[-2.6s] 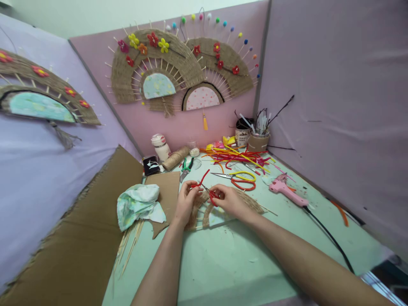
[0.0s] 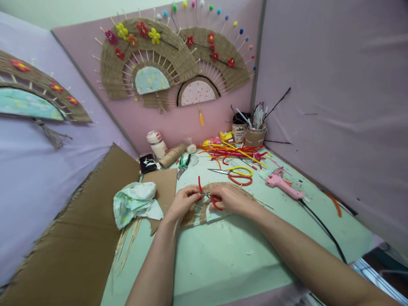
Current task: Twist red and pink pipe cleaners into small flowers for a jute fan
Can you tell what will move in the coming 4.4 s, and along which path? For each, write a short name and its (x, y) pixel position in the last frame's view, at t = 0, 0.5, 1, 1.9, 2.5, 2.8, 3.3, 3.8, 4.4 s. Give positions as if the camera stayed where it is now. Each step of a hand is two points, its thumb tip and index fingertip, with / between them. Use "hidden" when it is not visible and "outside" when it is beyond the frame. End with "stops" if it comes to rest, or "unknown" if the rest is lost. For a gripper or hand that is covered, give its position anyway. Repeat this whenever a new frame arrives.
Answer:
red pipe cleaner flower: (199, 193) (200, 193) (197, 192) (192, 187) (195, 187) (198, 186) (197, 186) (198, 187) (194, 186)
small red-handled scissors: (211, 197) (211, 197) (212, 184) (193, 175) (195, 176) (195, 176) (195, 176) (192, 176) (191, 177)
left hand: (202, 195)/(203, 196) (202, 195)/(202, 197) (200, 189)/(200, 190) (195, 185)/(194, 185) (198, 186)/(198, 185) (200, 186)/(201, 185) (199, 186)/(200, 186) (199, 186)/(201, 185) (195, 184)/(196, 183)
right hand: (212, 207)/(213, 204) (209, 212)/(216, 204) (208, 193)/(215, 187) (193, 181)/(194, 176) (194, 184)/(193, 177) (197, 185)/(193, 177) (195, 181)/(194, 177) stops

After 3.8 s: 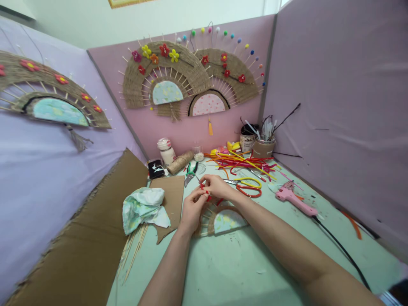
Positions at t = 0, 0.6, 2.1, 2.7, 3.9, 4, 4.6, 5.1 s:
small red-handled scissors: (201, 184) (200, 185) (209, 179) stops
right hand: (203, 190)/(200, 186) (204, 188)/(200, 185) (211, 192)/(211, 193) (211, 191)/(211, 194) (213, 193)/(212, 195) (213, 193)/(212, 195) (212, 197)/(214, 198) (213, 197)/(212, 199)

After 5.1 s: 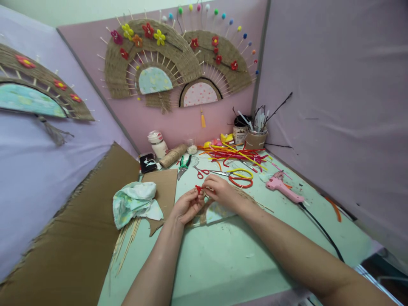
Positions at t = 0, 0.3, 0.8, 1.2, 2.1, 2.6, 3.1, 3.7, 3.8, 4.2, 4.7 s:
red pipe cleaner flower: (199, 190) (200, 190) (200, 190) (200, 191) (201, 192) (201, 199) (201, 190) stops
left hand: (201, 191)/(200, 188) (202, 190)/(200, 187) (202, 190)/(201, 188) (203, 192)/(201, 189) (202, 191)/(202, 191) (204, 198)/(202, 199) (202, 189)/(200, 188) (201, 190)/(202, 187) stops
right hand: (204, 189)/(203, 191) (205, 186)/(206, 190) (202, 188)/(204, 190) (205, 188)/(204, 192) (206, 191)/(205, 194) (206, 198)/(206, 201) (203, 190)/(202, 190) (204, 189)/(202, 188) stops

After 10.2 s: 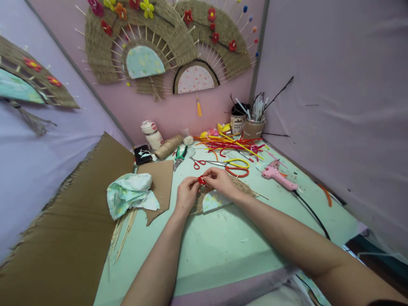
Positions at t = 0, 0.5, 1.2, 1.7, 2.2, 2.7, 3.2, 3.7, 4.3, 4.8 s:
right hand: (203, 178)/(203, 178) (204, 175)/(203, 177) (204, 179)/(200, 181) (202, 182)/(199, 183) (204, 183)/(199, 185) (201, 177)/(199, 178) (205, 178)/(207, 181) (204, 174)/(203, 176) (208, 165)/(204, 172) (202, 176)/(202, 181)

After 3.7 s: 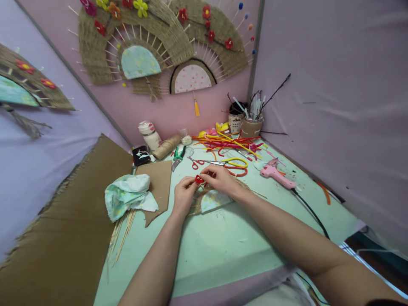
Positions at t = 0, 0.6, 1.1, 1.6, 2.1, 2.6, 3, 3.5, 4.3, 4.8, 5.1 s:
left hand: (200, 181)/(201, 180) (201, 181)/(203, 180) (196, 178)/(197, 178) (197, 180)/(200, 180) (196, 180)/(199, 179) (199, 182)/(203, 180) (196, 179)/(196, 177) (198, 180)/(200, 179) (200, 181)/(201, 180) (198, 178)/(198, 177) (195, 177)/(194, 176)
right hand: (202, 174)/(201, 177) (206, 165)/(202, 172) (200, 176)/(200, 181) (200, 179)/(199, 183) (203, 177)/(203, 183) (204, 180)/(208, 185) (201, 178)/(202, 184) (203, 178)/(201, 180) (202, 179)/(200, 181) (201, 180)/(197, 180) (204, 175)/(199, 172)

